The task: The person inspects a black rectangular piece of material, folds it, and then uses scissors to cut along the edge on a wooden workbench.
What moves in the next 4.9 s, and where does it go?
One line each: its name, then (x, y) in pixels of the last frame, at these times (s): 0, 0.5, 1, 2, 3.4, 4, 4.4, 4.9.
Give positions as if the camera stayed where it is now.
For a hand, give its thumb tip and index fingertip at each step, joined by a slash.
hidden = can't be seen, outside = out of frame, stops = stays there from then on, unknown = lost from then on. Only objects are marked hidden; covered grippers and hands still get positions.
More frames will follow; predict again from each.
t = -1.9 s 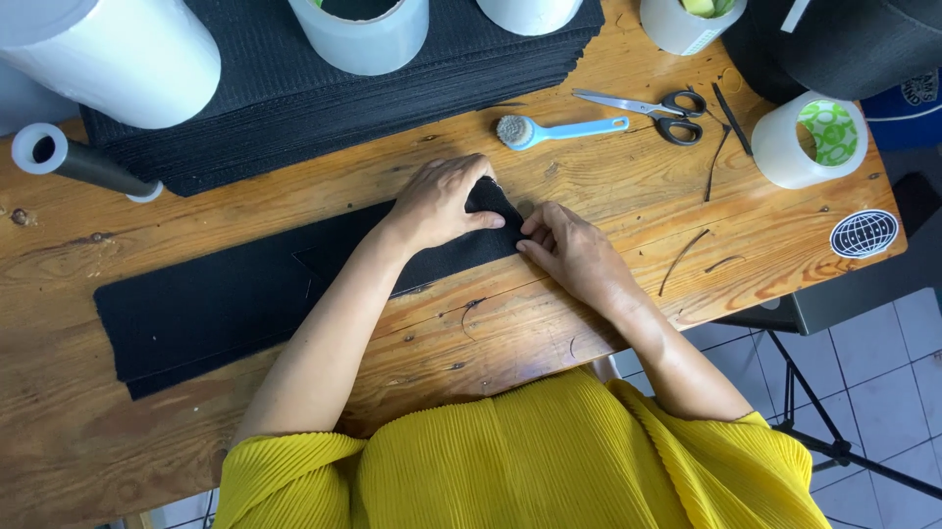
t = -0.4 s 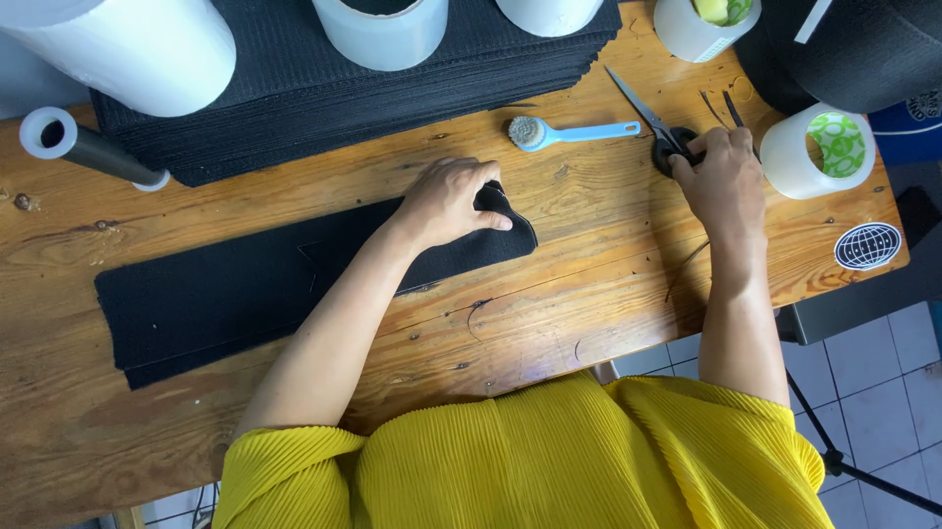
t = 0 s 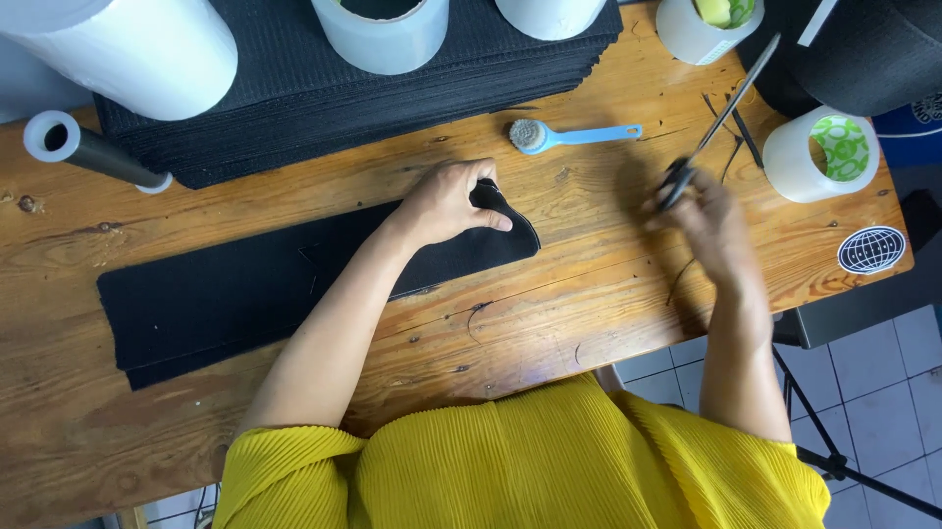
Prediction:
long black folded strip of material: (313, 276) (307, 280) (300, 281) (302, 280) (313, 285) (305, 288) stops
black-handled scissors: (706, 140) (602, 219) (598, 218) (598, 218) (598, 218) (598, 218) (594, 216) (600, 224)
left hand: (509, 228)/(484, 199) (507, 219)/(478, 189) (504, 191)/(480, 189) (496, 171)/(492, 179) (518, 218)/(495, 194) (514, 215)/(480, 186) (512, 214)/(477, 186) (514, 208)/(475, 180)
right hand: (657, 190)/(658, 177) (626, 254)/(653, 215) (507, 230)/(515, 244) (511, 226)/(518, 243) (514, 223)/(514, 237) (512, 231)/(518, 245) (611, 234)/(628, 211) (628, 252)/(647, 231)

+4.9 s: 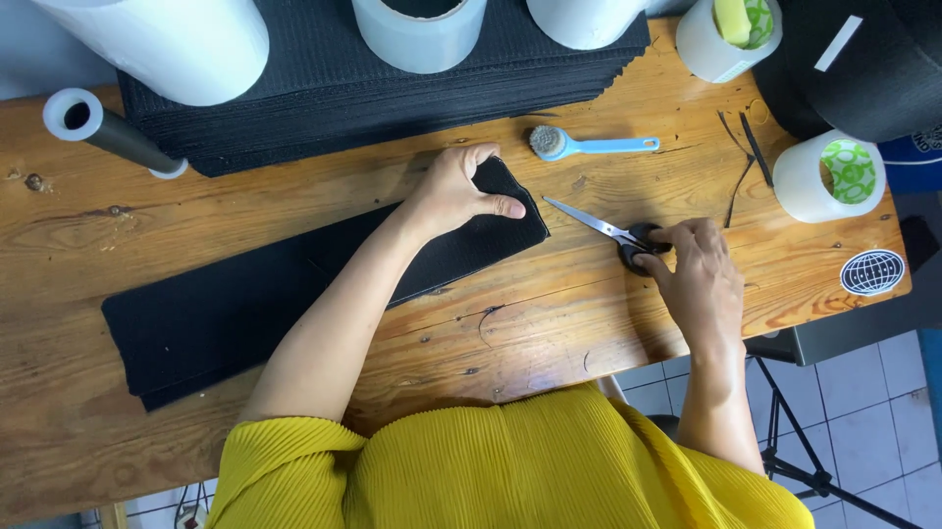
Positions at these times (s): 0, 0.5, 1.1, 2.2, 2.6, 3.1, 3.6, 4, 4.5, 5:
long black folded strip of material: (319, 281) (322, 278) (322, 278) (322, 278) (322, 277) (324, 276) (323, 276) (321, 277) (318, 275) (304, 251)
black-handled scissors: (614, 232) (595, 260) (566, 257) (564, 254) (564, 253) (566, 254) (565, 253) (563, 249) (560, 238) (546, 202)
left hand: (538, 211)/(501, 181) (531, 206)/(491, 179) (531, 205)/(493, 177) (535, 202)/(499, 176) (545, 201)/(504, 173) (544, 202)/(505, 176) (541, 201)/(504, 175) (539, 200)/(502, 173) (535, 191)/(498, 163) (504, 151)/(465, 130)
right hand: (640, 262)/(660, 242) (577, 313)/(599, 283) (559, 299)/(585, 274) (556, 296)/(585, 276) (558, 299)/(585, 277) (561, 303)/(588, 280) (560, 302)/(588, 280) (558, 296)/(586, 276) (553, 282)/(580, 261) (537, 250)/(570, 219)

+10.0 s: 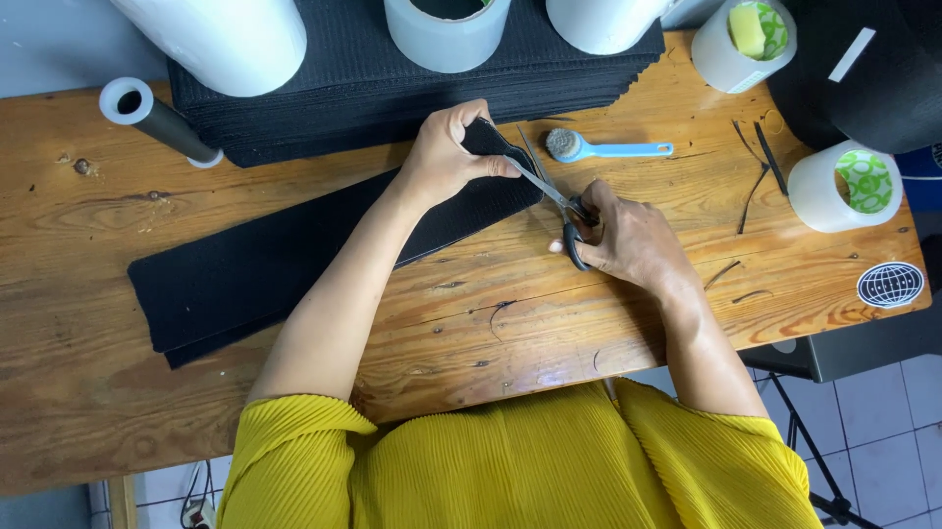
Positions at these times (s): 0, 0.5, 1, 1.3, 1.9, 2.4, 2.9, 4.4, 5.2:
left hand: (523, 166)/(489, 144) (521, 165)/(489, 142) (525, 169)/(494, 146) (524, 167)/(493, 146) (524, 169)/(490, 148) (532, 176)/(499, 151) (529, 180)/(501, 156) (536, 189)/(504, 158) (540, 201)/(509, 170)

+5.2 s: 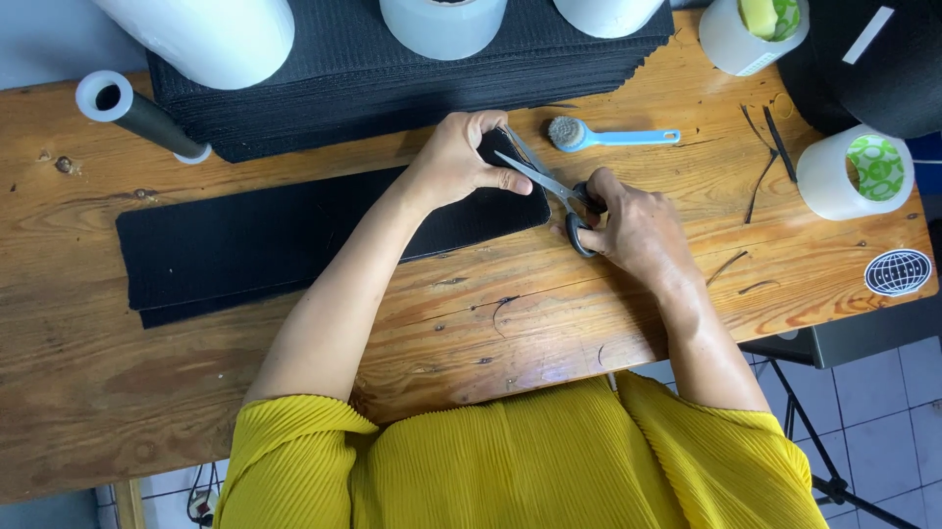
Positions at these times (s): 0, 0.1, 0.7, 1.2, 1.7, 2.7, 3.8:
black-handled scissors: (564, 193) (563, 192) (562, 192) (568, 183) (564, 190) (560, 193) (604, 144)
right hand: (562, 229)/(592, 204) (562, 231)/(595, 206) (571, 233)/(595, 206) (572, 224)/(591, 196) (571, 233)/(589, 197) (562, 233)/(590, 203) (579, 190)/(609, 169)

